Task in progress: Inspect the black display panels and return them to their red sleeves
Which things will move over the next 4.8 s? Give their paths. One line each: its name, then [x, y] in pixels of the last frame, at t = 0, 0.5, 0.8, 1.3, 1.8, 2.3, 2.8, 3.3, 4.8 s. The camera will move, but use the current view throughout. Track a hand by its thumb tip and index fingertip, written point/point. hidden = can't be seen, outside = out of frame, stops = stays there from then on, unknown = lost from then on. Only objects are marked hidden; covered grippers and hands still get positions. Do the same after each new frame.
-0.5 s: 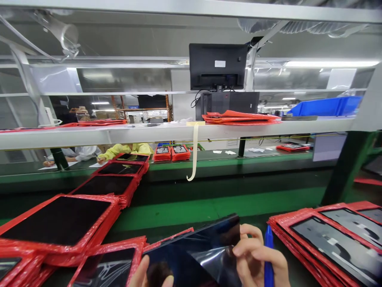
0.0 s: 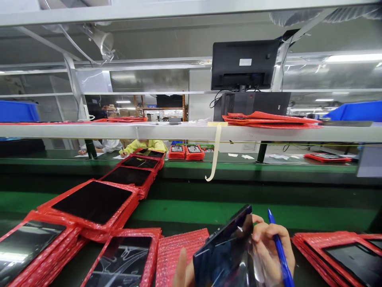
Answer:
blue pen: [281, 251] [273, 245] [273, 239] [287, 249] [283, 247] [259, 238] [257, 265] [263, 283] outside
black display panel: [226, 255] [220, 259] [221, 262] [218, 268] [218, 271] [216, 271] outside outside outside
red bubble-wrap sleeve: [176, 255] [176, 255] [176, 255] [176, 255] [176, 255] [176, 255] [176, 255] [176, 255] outside
right hand: [256, 236]/[267, 234] [246, 227]/[251, 222] [248, 223]/[250, 215] [253, 228]/[259, 221] [248, 225]/[253, 218] [234, 226]/[243, 211] [237, 244]/[238, 235] [242, 258]/[241, 251] outside

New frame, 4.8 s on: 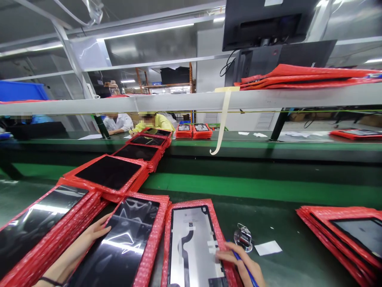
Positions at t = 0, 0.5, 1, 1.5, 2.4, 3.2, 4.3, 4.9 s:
blue pen: [246, 269] [243, 283] [240, 283] [263, 277] [285, 249] [274, 222] [220, 237] [268, 225]
black display panel: [119, 243] [133, 218] stops
black display panel: [194, 249] [194, 255] [194, 253] [197, 248] [206, 212] [200, 200] [199, 205] [213, 188]
red bubble-wrap sleeve: [149, 243] [139, 195] stops
left hand: [117, 219]/[118, 214] [133, 226]/[129, 214] [169, 245]/[168, 236] [187, 238]/[181, 215] [189, 191]/[175, 170] [184, 182]/[181, 171] [185, 186]/[183, 176] [185, 206]/[198, 196]
right hand: [238, 256]/[224, 245] [213, 267]/[224, 283] [214, 270]/[225, 281] [232, 245]/[226, 258] [236, 209]/[241, 222] [240, 190]/[234, 183] [205, 239]/[208, 233] [260, 217]/[237, 185]

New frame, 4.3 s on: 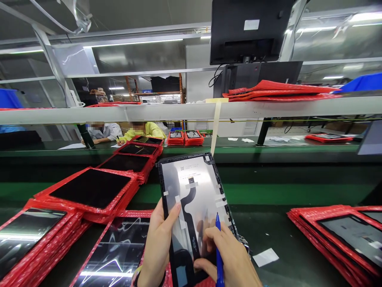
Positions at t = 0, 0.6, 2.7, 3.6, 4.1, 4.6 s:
blue pen: [219, 254] [267, 237] [272, 261] [270, 281] [281, 283] [290, 285]
black display panel: [196, 219] [209, 200] [183, 199] [190, 220] [183, 227] [186, 221]
clear protective film: hidden hidden [169, 186] [166, 191] [165, 193] [192, 244]
left hand: [180, 200]/[177, 188] [181, 222]/[194, 210] [143, 202]/[145, 199] unknown
right hand: [203, 257]/[206, 251] [258, 230]/[233, 196] [237, 235]/[232, 204] [230, 269]/[214, 238] unknown

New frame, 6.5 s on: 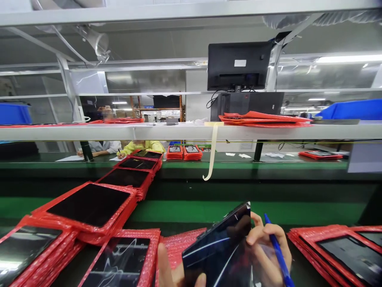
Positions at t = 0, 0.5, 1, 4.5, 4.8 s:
blue pen: [279, 254] [267, 249] [267, 252] outside outside
black display panel: [220, 251] [220, 251] [210, 250] outside outside
clear protective film: [239, 263] [232, 260] [222, 267] outside outside
right hand: [254, 237]/[262, 232] [243, 227]/[248, 219] [235, 225]/[242, 217] outside outside

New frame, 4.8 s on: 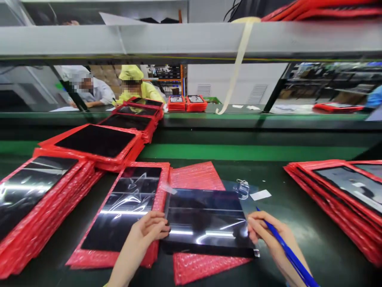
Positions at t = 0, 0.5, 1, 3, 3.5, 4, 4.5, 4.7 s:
blue pen: [288, 252] [280, 244] [279, 243] [276, 265] [274, 264] [270, 255] [269, 249] [271, 247]
clear protective film: [208, 217] [213, 220] [213, 221] [204, 224] [207, 221] stops
left hand: [166, 218]/[164, 217] [169, 234]/[167, 236] [167, 237]/[167, 237] unknown
right hand: [246, 219]/[246, 221] [251, 229]/[250, 231] [252, 227]/[252, 231] [251, 229]/[248, 232] [251, 230]/[249, 232] [248, 230]/[248, 230] [249, 228]/[249, 220] [251, 228]/[251, 222]

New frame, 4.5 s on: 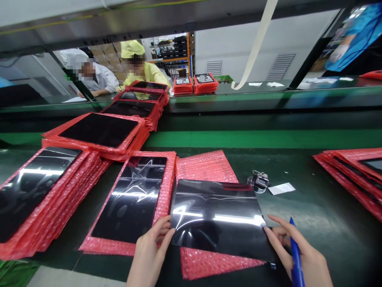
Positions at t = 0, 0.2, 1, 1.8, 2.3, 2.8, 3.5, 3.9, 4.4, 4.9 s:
blue pen: [296, 257] [299, 256] [228, 242] [284, 207] [317, 217] [249, 218] [225, 184] [226, 183] [221, 202] [246, 183]
black display panel: [218, 218] [218, 218] [219, 220] [221, 222] [225, 212] [217, 203] [215, 202] [222, 206] [223, 210] [186, 212]
red bubble-wrap sleeve: [206, 172] [206, 172] [206, 172] [206, 172] [206, 172] [183, 199] [183, 202] [187, 215] [189, 222] [141, 224]
clear protective film: [218, 218] [219, 218] [217, 218] [218, 220] [222, 209] [215, 201] [213, 200] [220, 203] [221, 208] [185, 204]
left hand: [172, 227]/[172, 219] [174, 224]/[173, 216] [179, 197]/[179, 206] [190, 203]/[180, 202] [192, 172]/[191, 168] [186, 157]/[186, 154] [188, 199]/[187, 203] [205, 188]/[205, 198] [213, 199]/[208, 181] [156, 208]/[157, 177]
right hand: [269, 230]/[269, 220] [273, 230]/[272, 222] [216, 225]/[208, 223] [278, 193]/[264, 183] [291, 192]/[284, 187] [240, 221]/[231, 213] [227, 175]/[218, 169] [229, 175]/[219, 168] [220, 189]/[208, 180] [237, 169]/[232, 165]

